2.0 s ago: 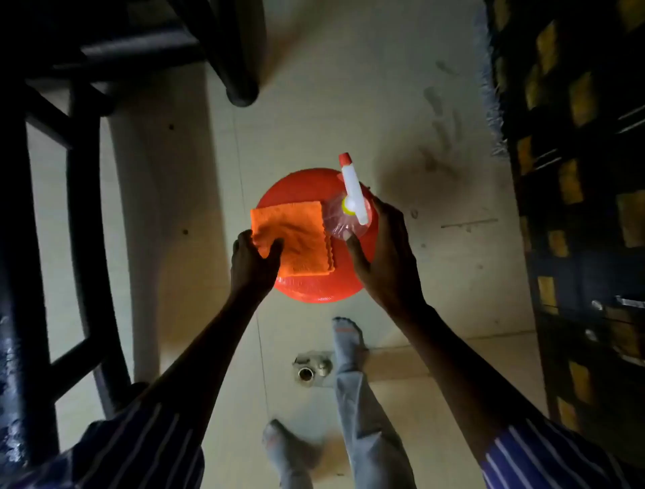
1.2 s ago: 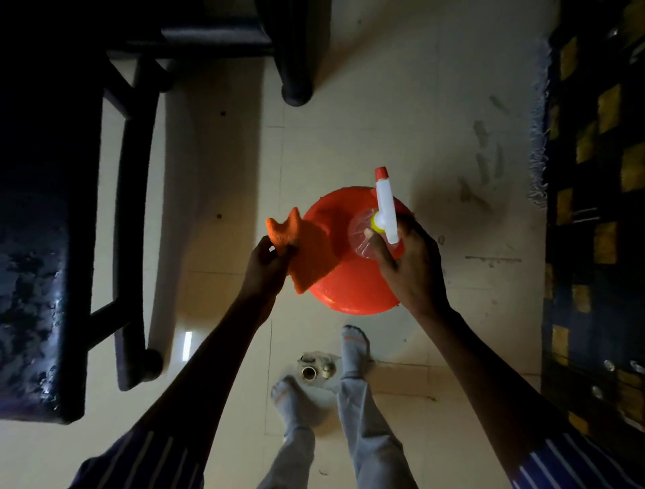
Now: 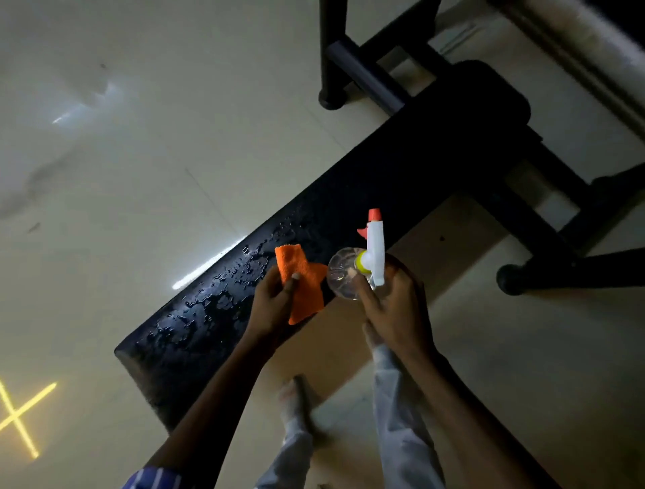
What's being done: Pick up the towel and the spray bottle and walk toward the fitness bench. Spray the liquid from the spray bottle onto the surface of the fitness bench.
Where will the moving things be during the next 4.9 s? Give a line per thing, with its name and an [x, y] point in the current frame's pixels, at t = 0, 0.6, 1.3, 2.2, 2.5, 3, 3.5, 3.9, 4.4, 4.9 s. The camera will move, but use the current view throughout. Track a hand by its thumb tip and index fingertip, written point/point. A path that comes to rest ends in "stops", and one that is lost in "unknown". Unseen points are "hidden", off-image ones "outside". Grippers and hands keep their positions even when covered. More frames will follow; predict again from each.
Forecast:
orange towel: [302, 282] [361, 205] stops
clear spray bottle with white and red nozzle: [361, 265] [410, 193] [334, 240] [326, 305] [293, 338] [228, 398] [223, 428] [279, 396] [347, 340] [402, 288]
left hand: [295, 276]/[299, 265] [351, 210]/[340, 208] [351, 284]/[318, 257] [265, 340]/[240, 317] [230, 363]/[199, 348] [202, 402]/[173, 385] [199, 407]/[171, 387] [223, 374]/[194, 357] [283, 317]/[260, 291] [331, 259]/[319, 256]
right hand: [354, 272]/[363, 262] [409, 199]/[416, 190] [322, 237]/[329, 230] [289, 293]/[309, 302] [253, 333]/[275, 337] [182, 399]/[210, 399] [178, 432]/[202, 430] [239, 392]/[265, 396] [310, 325]/[331, 334] [368, 272]/[382, 273]

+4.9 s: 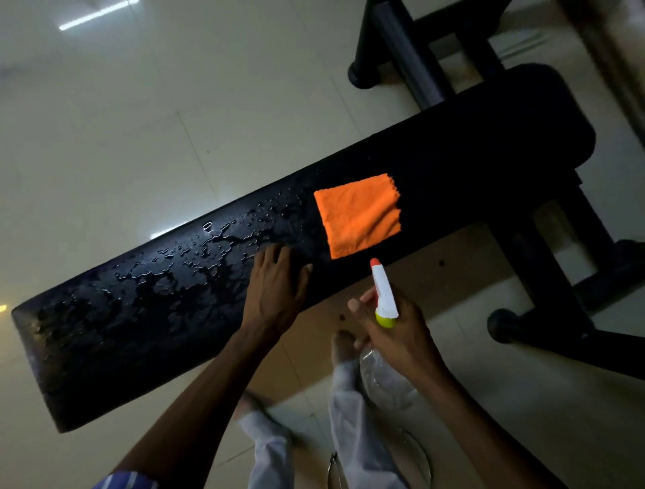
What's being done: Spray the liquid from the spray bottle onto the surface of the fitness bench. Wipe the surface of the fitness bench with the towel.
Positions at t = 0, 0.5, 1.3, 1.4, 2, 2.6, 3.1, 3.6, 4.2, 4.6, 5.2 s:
orange towel: [359, 214] [364, 208] [289, 254] [295, 251] [304, 268] [287, 223] [293, 227] [281, 235] [275, 218] [246, 248] [216, 240]
clear spray bottle with white and red nozzle: [387, 333] [434, 248] [385, 185] [400, 182] stops
left hand: [307, 267]/[295, 259] [350, 202]/[341, 209] [273, 244]/[267, 251] [278, 237]/[274, 245] [256, 267]/[253, 265] [225, 295]/[218, 287] [238, 269]/[216, 245] [229, 266]/[206, 247] [196, 292]/[170, 269] [172, 306]/[148, 282] [153, 324]/[126, 298]
right hand: [349, 300]/[366, 305] [418, 209]/[433, 201] [359, 191]/[405, 150] [369, 204]/[408, 186] [318, 261]/[316, 247] [265, 270]/[274, 257] [267, 225]/[275, 187] [258, 244]/[252, 207] [246, 211]/[244, 181] [219, 256]/[208, 224] [181, 236]/[182, 204]

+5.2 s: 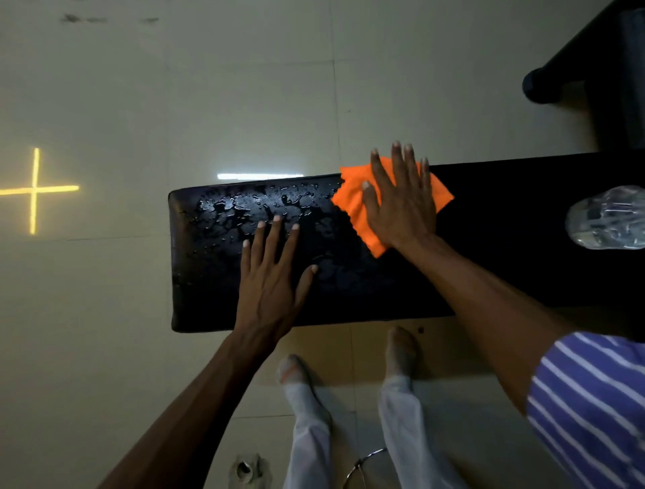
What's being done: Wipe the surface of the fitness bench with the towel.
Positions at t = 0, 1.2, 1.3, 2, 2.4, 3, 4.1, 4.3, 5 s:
orange towel: [388, 202] [300, 237] [312, 231] [269, 204] [252, 208] [215, 225] [204, 221] [203, 246] [204, 270]
left hand: [310, 264]/[292, 225] [244, 271]/[221, 235] [239, 274]/[217, 237] [235, 279]/[212, 244] [223, 305]/[202, 270] [209, 308]/[187, 276] [218, 214]/[190, 191] [218, 239]/[186, 218] [216, 252]/[176, 239]
right hand: [369, 182]/[380, 149] [278, 243]/[275, 203] [291, 234]/[285, 197] [241, 190]/[245, 157] [224, 194]/[223, 160] [190, 229]/[181, 191] [278, 218]/[262, 183] [278, 219]/[263, 184] [273, 223]/[263, 186]

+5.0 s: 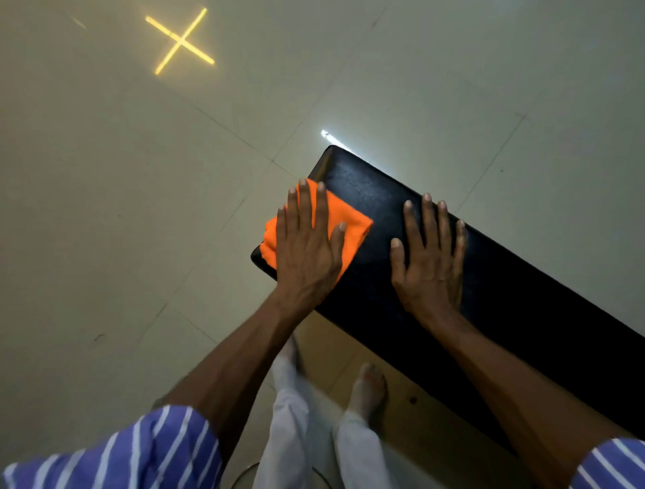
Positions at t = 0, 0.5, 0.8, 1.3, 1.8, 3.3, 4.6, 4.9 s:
orange towel: [314, 232] [302, 265] [311, 264] [318, 277] [335, 272] [399, 321] [464, 359] [472, 345]
left hand: [336, 224]/[312, 189] [316, 263]/[290, 231] [326, 259]/[294, 234] [329, 270]/[296, 244] [347, 264]/[324, 232] [361, 287]/[366, 245] [392, 292]/[404, 250] [399, 299]/[412, 257]
right hand: [401, 238]/[418, 200] [394, 246]/[403, 208] [393, 247]/[400, 208] [396, 249]/[400, 210] [440, 260]/[447, 223] [429, 318]/[458, 289] [462, 352]/[504, 330] [450, 315]/[496, 301]

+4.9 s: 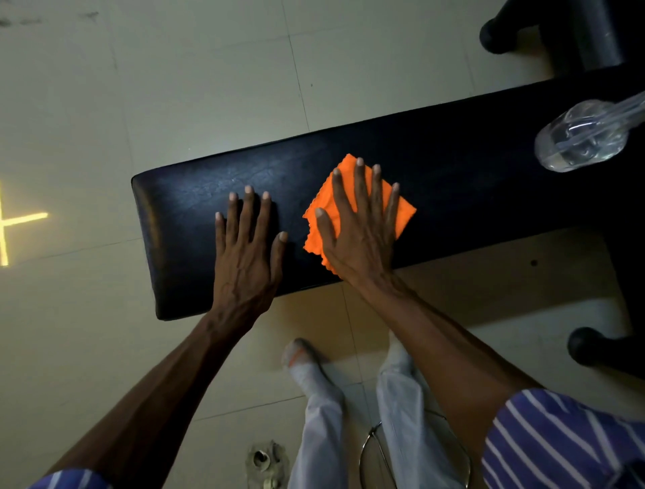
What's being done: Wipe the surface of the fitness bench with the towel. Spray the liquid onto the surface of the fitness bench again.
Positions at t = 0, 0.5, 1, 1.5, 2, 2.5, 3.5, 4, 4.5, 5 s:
orange towel: [357, 214] [430, 202] [479, 217] [500, 182] [465, 155] [460, 197] [462, 203] stops
clear spray bottle with white and red nozzle: [613, 123] [613, 123] [613, 123] [613, 123] [613, 123] [613, 123] [613, 123] [575, 117] outside outside
left hand: [278, 234]/[260, 197] [328, 221]/[314, 184] [404, 200]/[389, 162] [440, 180]/[427, 143] [425, 168]/[409, 134] [406, 169]/[397, 133] [521, 171]/[516, 133] [536, 186]/[526, 161] [550, 193]/[529, 153] [577, 188]/[558, 140]
right hand: [324, 209]/[343, 169] [417, 192]/[436, 157] [474, 221]/[476, 183] [492, 170]/[498, 133] [457, 152]/[453, 119] [459, 199]/[454, 161] [623, 160]/[617, 162] [614, 76]/[632, 42] outside outside

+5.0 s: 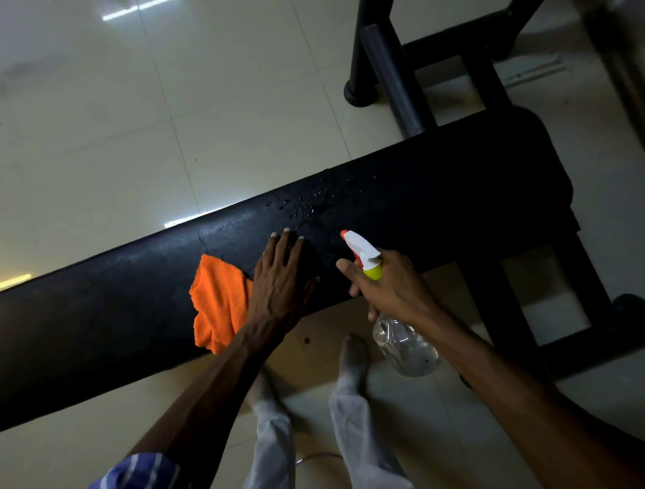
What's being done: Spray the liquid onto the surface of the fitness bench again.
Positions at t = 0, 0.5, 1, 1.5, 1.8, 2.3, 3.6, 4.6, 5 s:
clear spray bottle with white and red nozzle: [382, 290] [453, 270] [554, 251] [590, 307] [545, 328] [439, 357] [280, 295] [136, 259] [143, 256]
left hand: [316, 278]/[299, 238] [373, 255]/[361, 210] [438, 244]/[437, 196] [434, 256]/[437, 212] [409, 274]/[413, 230] [336, 298]/[334, 255] [196, 292]/[179, 256] [148, 327]/[129, 294] [153, 342]/[151, 334]
right hand: [338, 258]/[357, 277] [411, 229]/[424, 248] [528, 201]/[533, 229] [571, 253]/[570, 285] [525, 275]/[523, 296] [407, 311]/[421, 327] [226, 274]/[248, 277] [78, 295]/[104, 234] [245, 287]/[251, 269]

